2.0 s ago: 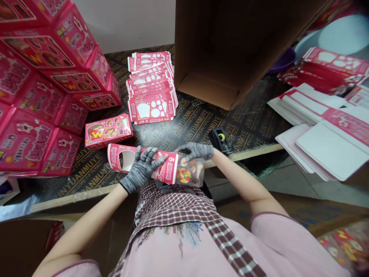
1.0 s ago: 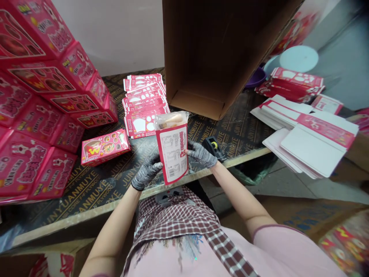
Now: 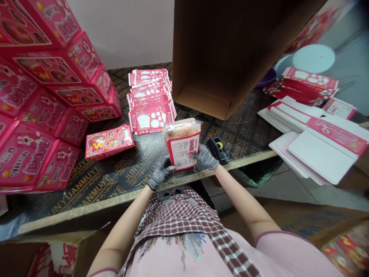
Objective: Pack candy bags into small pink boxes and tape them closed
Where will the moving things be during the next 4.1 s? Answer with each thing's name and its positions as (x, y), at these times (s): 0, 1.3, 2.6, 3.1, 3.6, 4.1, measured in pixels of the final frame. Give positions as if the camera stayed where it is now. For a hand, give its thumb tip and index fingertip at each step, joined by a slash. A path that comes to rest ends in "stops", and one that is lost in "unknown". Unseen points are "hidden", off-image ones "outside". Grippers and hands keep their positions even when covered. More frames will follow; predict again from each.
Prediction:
small pink candy box: (184, 150) (180, 156) (180, 158) (187, 151) (190, 148) (191, 149)
clear candy bag: (182, 129) (180, 147) hidden hidden hidden hidden
right hand: (186, 156)/(185, 150) (195, 137)/(188, 134) (189, 147)/(187, 148) (236, 150)/(235, 150) (230, 155)/(230, 155) (230, 157)/(225, 159)

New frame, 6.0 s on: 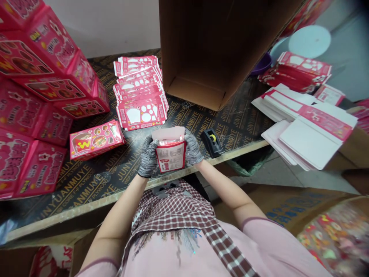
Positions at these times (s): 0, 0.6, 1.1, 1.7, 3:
small pink candy box: (170, 152) (172, 158) (172, 159) (179, 155) (180, 148)
left hand: (158, 140)/(160, 136) (164, 154)/(161, 150) (162, 152)/(160, 149) (169, 151)/(177, 143) (171, 152)/(176, 143)
right hand: (179, 134)/(174, 133) (179, 141)/(180, 143) (177, 144)/(176, 142) (211, 141)/(209, 133) (197, 155)/(189, 152)

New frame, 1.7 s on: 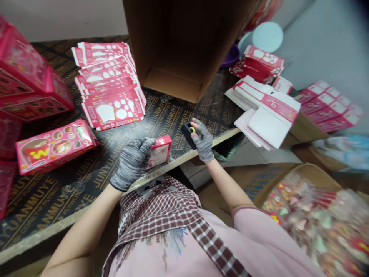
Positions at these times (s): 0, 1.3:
small pink candy box: (159, 152) (160, 144)
right hand: (190, 134)/(187, 127) (177, 150)/(169, 148)

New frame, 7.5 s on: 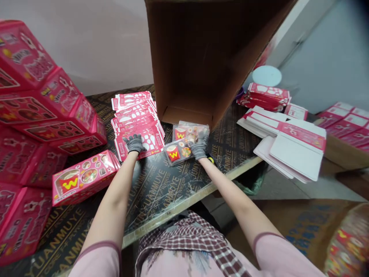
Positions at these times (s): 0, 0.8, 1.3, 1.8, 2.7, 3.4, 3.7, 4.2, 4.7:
small pink candy box: (142, 143) (145, 160) (149, 188) (152, 195) (151, 204) (161, 194) (171, 183) (176, 182) (171, 191)
bunch of clear candy bags: (183, 142) (192, 139) stops
clear candy bag: hidden (181, 161) (185, 166) (180, 167) (200, 214) (157, 167) (161, 152) (172, 159) (169, 177)
left hand: (145, 149)/(140, 136) (144, 153)/(144, 149) (144, 178)/(143, 175) (167, 206)/(157, 176) (161, 216)/(166, 195) (171, 203)/(162, 173) (162, 183)/(154, 166) (170, 193)/(166, 181) unknown

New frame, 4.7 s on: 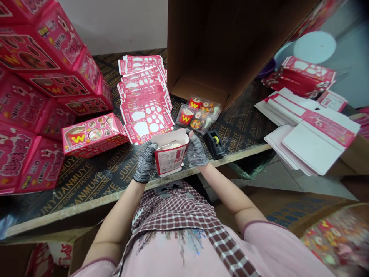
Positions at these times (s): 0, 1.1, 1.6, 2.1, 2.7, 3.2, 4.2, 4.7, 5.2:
small pink candy box: (170, 156) (172, 155) (183, 151) (183, 150) (187, 150) (186, 149) (179, 155) (175, 157) (176, 157)
right hand: (183, 134)/(177, 133) (204, 143)/(202, 136) (221, 150)/(223, 151) (223, 156)/(224, 158) (218, 152)/(210, 152) (193, 148)/(190, 160) unknown

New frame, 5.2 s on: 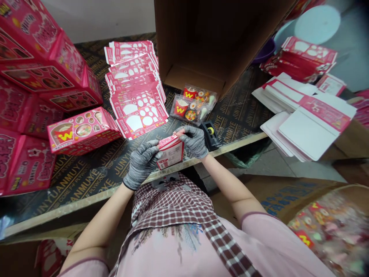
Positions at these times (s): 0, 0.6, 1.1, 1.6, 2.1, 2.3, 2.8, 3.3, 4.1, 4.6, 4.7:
small pink candy box: (170, 152) (180, 144) (181, 142) (181, 143) (182, 141) (180, 141) (158, 142) (76, 125) stops
flat pink box blank: (142, 119) (142, 119) (142, 119) (142, 119) (142, 119) (142, 119) (142, 119) (142, 119) (159, 129) (163, 152) (162, 152)
left hand: (160, 151)/(160, 150) (171, 145)/(176, 137) (168, 144)/(177, 137) (170, 144)/(177, 136) (174, 147)/(178, 141) (177, 142)/(176, 140) (144, 145)/(124, 129) (62, 134)/(45, 122) (160, 145)/(151, 128) (163, 141)/(161, 135) (168, 151)/(164, 136)
right hand: (177, 134)/(177, 138) (220, 139)/(221, 140) (220, 146)/(221, 148) unknown

